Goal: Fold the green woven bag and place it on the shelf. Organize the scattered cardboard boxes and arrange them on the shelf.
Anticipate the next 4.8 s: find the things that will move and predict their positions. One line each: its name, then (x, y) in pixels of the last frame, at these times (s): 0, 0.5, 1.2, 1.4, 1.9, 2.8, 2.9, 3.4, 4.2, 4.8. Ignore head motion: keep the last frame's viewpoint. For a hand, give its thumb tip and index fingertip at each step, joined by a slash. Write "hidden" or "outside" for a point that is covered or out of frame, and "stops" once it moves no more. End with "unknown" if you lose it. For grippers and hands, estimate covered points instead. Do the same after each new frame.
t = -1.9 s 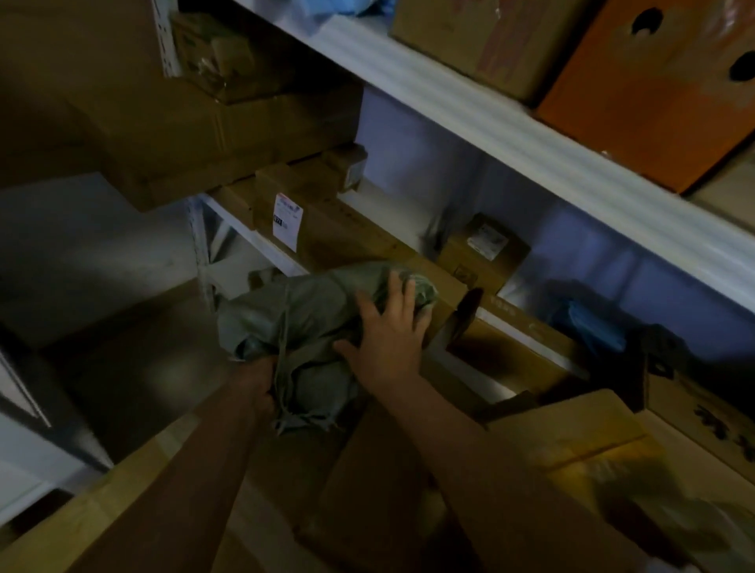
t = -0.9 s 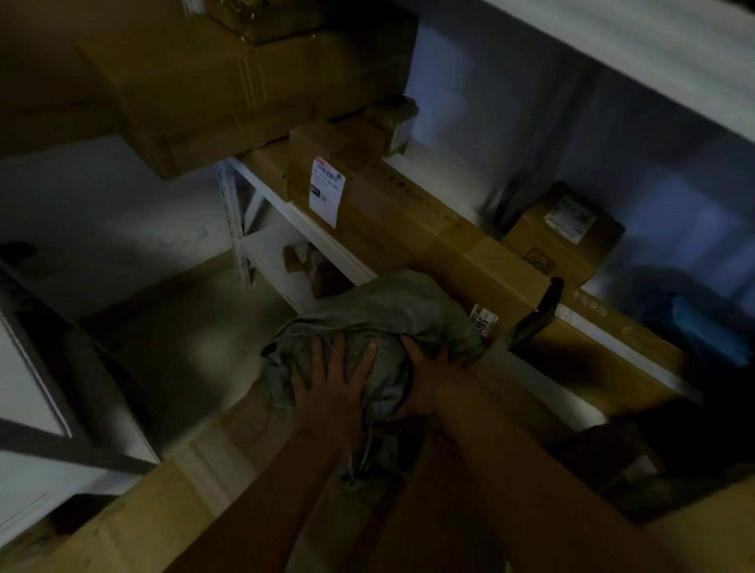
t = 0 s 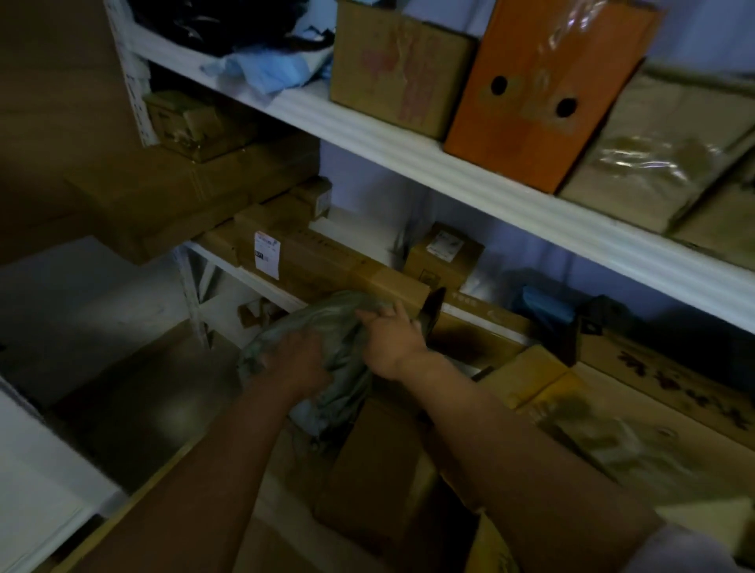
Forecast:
long OSITREE cardboard box: hidden outside outside outside outside (563, 511) (534, 487) (486, 475) (373, 466) (353, 419)
left hand: (336, 364)/(319, 326) (497, 357)/(479, 381) outside outside outside outside (739, 557)/(609, 488) outside/(563, 484) outside/(510, 520) outside
right hand: (363, 344)/(358, 305) (507, 338)/(518, 358) outside outside outside outside outside outside/(637, 562) outside outside

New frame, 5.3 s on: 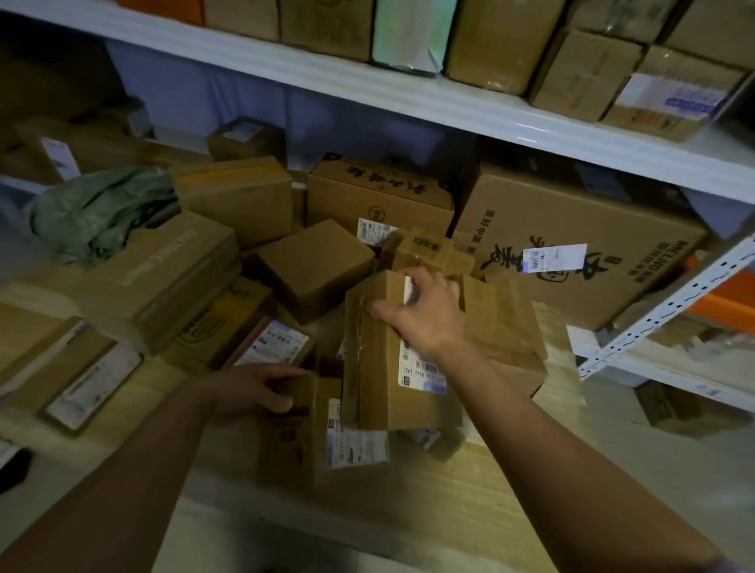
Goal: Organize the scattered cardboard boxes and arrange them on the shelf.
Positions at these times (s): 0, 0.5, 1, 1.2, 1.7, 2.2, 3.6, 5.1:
cardboard box with blue-cornered white label: (399, 352) (392, 384) (508, 342) (538, 359) (556, 356) (602, 357) hidden hidden
wide cardboard box with black print and large label: (321, 431) (353, 440) stops
small cardboard box with printed barcode and QR label: (431, 256) (431, 256) (431, 256) (431, 256) (431, 256) (431, 256) (426, 272) (435, 283)
cardboard box with yellow tape: (234, 198) (234, 198) (234, 198) (234, 198) (234, 198) (234, 198) (234, 198) (250, 201)
taped brown box with wide white label: (507, 366) (507, 366) (507, 366) (507, 366) (586, 425) (576, 432) hidden hidden
left hand: (293, 411)/(312, 380) (336, 401)/(342, 403) (429, 338)/(417, 306) (499, 354)/(475, 305) (541, 391)/(514, 337) (538, 405)/(509, 374) (299, 254)/(280, 255) (241, 210)/(216, 157)
right hand: (369, 300)/(397, 269) (355, 334)/(383, 297) (521, 273)/(543, 271) (589, 292)/(584, 307) (627, 318)/(591, 337) (655, 323)/(635, 351) (377, 245)/(406, 227) (304, 279)/(305, 255)

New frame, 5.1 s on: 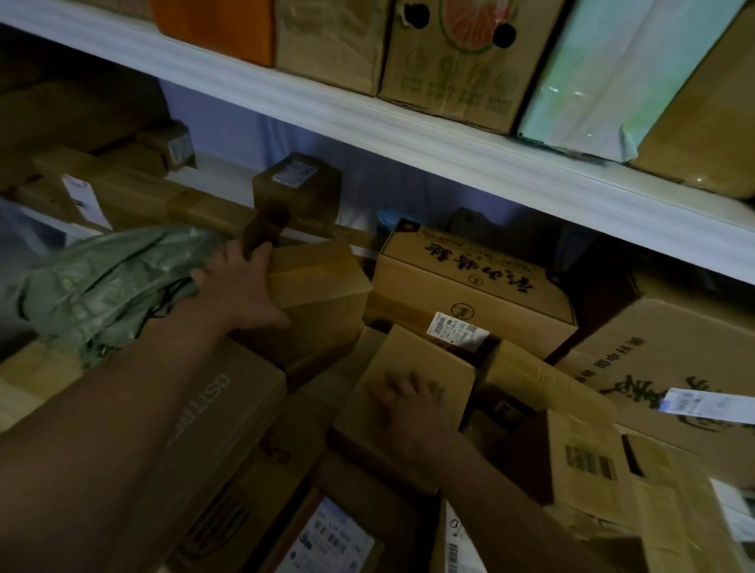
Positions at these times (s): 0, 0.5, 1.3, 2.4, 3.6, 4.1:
long OSITREE cardboard box: (201, 431) (201, 431) (159, 456) outside outside outside
cardboard box with yellow tape: (304, 301) (413, 297) (354, 488) (258, 447) (380, 456) (321, 466)
flat plain cardboard box: (403, 402) (416, 410) stops
red-edged box with white label: (330, 538) (330, 538) (330, 538) (330, 538) outside outside
yellowish box with round logo: (248, 490) (248, 490) (248, 490) hidden (127, 544) (105, 556)
left hand: (293, 323)/(266, 241) (400, 309)/(349, 266) (205, 516)/(121, 411) outside/(10, 502) outside outside
right hand: (370, 426)/(370, 379) (442, 322)/(415, 330) (394, 504)/(390, 494) (227, 486)/(283, 470) (351, 533)/(452, 463) outside/(357, 468)

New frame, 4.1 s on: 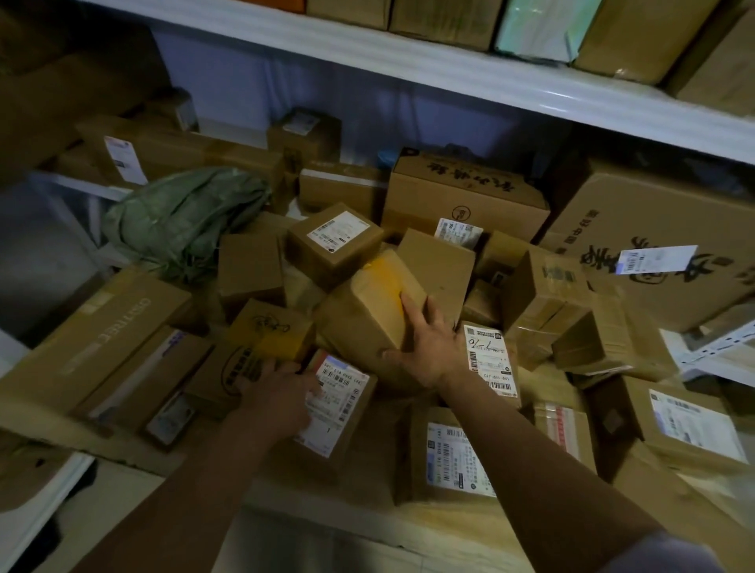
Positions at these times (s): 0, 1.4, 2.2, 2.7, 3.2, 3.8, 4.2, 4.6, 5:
cardboard box with blue-cornered white label: (672, 428) (672, 428) (672, 428) (672, 428) (672, 428) (672, 428) (672, 428) (682, 424) (682, 357)
cardboard box with yellow tape: (372, 319) (387, 340) stops
small cardboard box marked 12-76: (637, 337) (606, 319) (649, 316) (664, 337) (656, 316) (659, 303) (668, 300) stops
small plain cardboard box: (593, 337) (591, 331) (599, 363) (602, 354) stops
red-edged box with white label: (330, 405) (401, 398) stops
left hand: (306, 414)/(319, 385) (637, 333)/(631, 308) (647, 352)/(637, 344) (651, 333)/(631, 304) (650, 333)/(629, 308) (643, 324)/(620, 295) (654, 333)/(649, 342) (667, 388)/(645, 395) (670, 346)/(655, 343)
right hand: (383, 352)/(405, 288) (616, 344)/(627, 317) (678, 328)/(698, 323) (683, 362)/(670, 338) (690, 340)/(697, 321) (679, 334)/(688, 309) (698, 344)/(698, 343) (720, 378)/(704, 405) (718, 369)/(705, 361)

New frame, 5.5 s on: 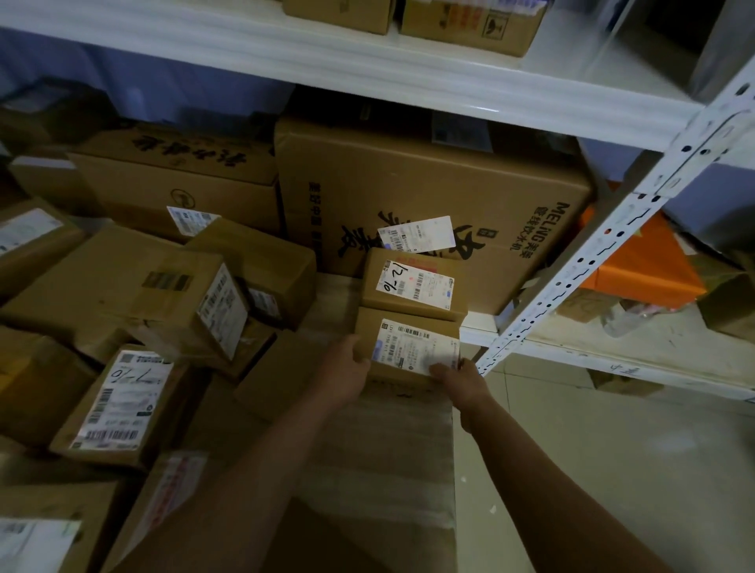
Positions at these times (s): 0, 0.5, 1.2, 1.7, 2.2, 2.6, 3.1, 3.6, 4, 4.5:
small cardboard box with printed barcode and QR label: (186, 304) (186, 304) (186, 304) (186, 304) (186, 304) (186, 304) (186, 304) (184, 305) (225, 331) (333, 476)
taped brown box with wide white label: (324, 543) (324, 543) (314, 534) (372, 502) (387, 452) (398, 430) (399, 437) stops
left hand: (367, 356)/(360, 329) (274, 416)/(262, 439) (286, 443)/(277, 440) (324, 460)/(318, 472) (334, 475)/(324, 430) (345, 448)/(332, 411) (207, 339)/(130, 346) (187, 311)/(131, 263) (139, 337)/(157, 318) (275, 477)/(275, 454)
right hand: (428, 367)/(441, 358) (370, 420)/(377, 434) (389, 465)/(405, 507) (431, 429)/(435, 456) (432, 451)/(434, 434) (439, 428)/(450, 414) (340, 343)/(332, 349) (242, 339)/(248, 328) (248, 327)/(241, 339) (371, 457)/(378, 453)

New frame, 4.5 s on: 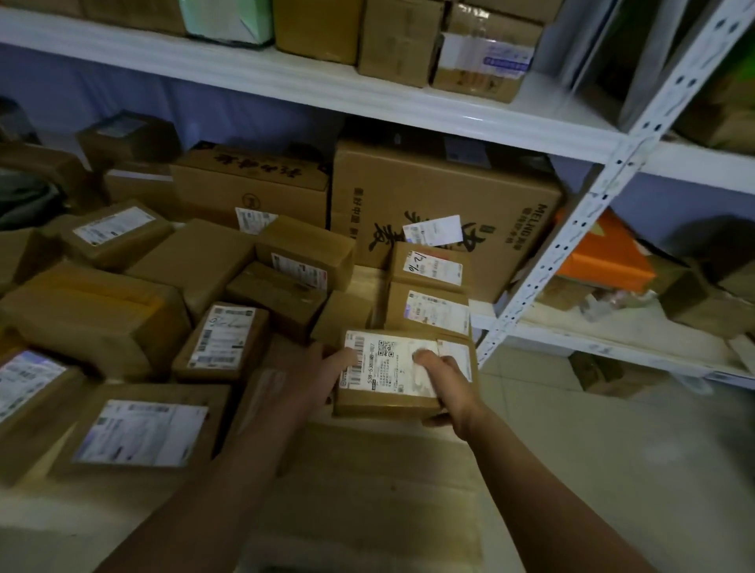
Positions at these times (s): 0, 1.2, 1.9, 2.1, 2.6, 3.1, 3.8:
small cardboard box with printed barcode and QR label: (389, 372) (439, 428) stops
small box with red-lettered tape: (262, 402) (255, 434) (322, 385) (323, 395) (346, 440) (367, 495) (428, 492)
left hand: (360, 354)/(349, 356) (304, 369)/(281, 371) (323, 438)/(318, 357) (325, 452)/(320, 371) (326, 427)/(305, 407) (339, 460)/(324, 460) (406, 515)/(402, 482)
right hand: (418, 352)/(419, 360) (402, 368)/(393, 376) (346, 349)/(331, 383) (344, 366)/(334, 393) (362, 426)/(360, 435) (401, 464)/(394, 488) (456, 479)/(452, 496)

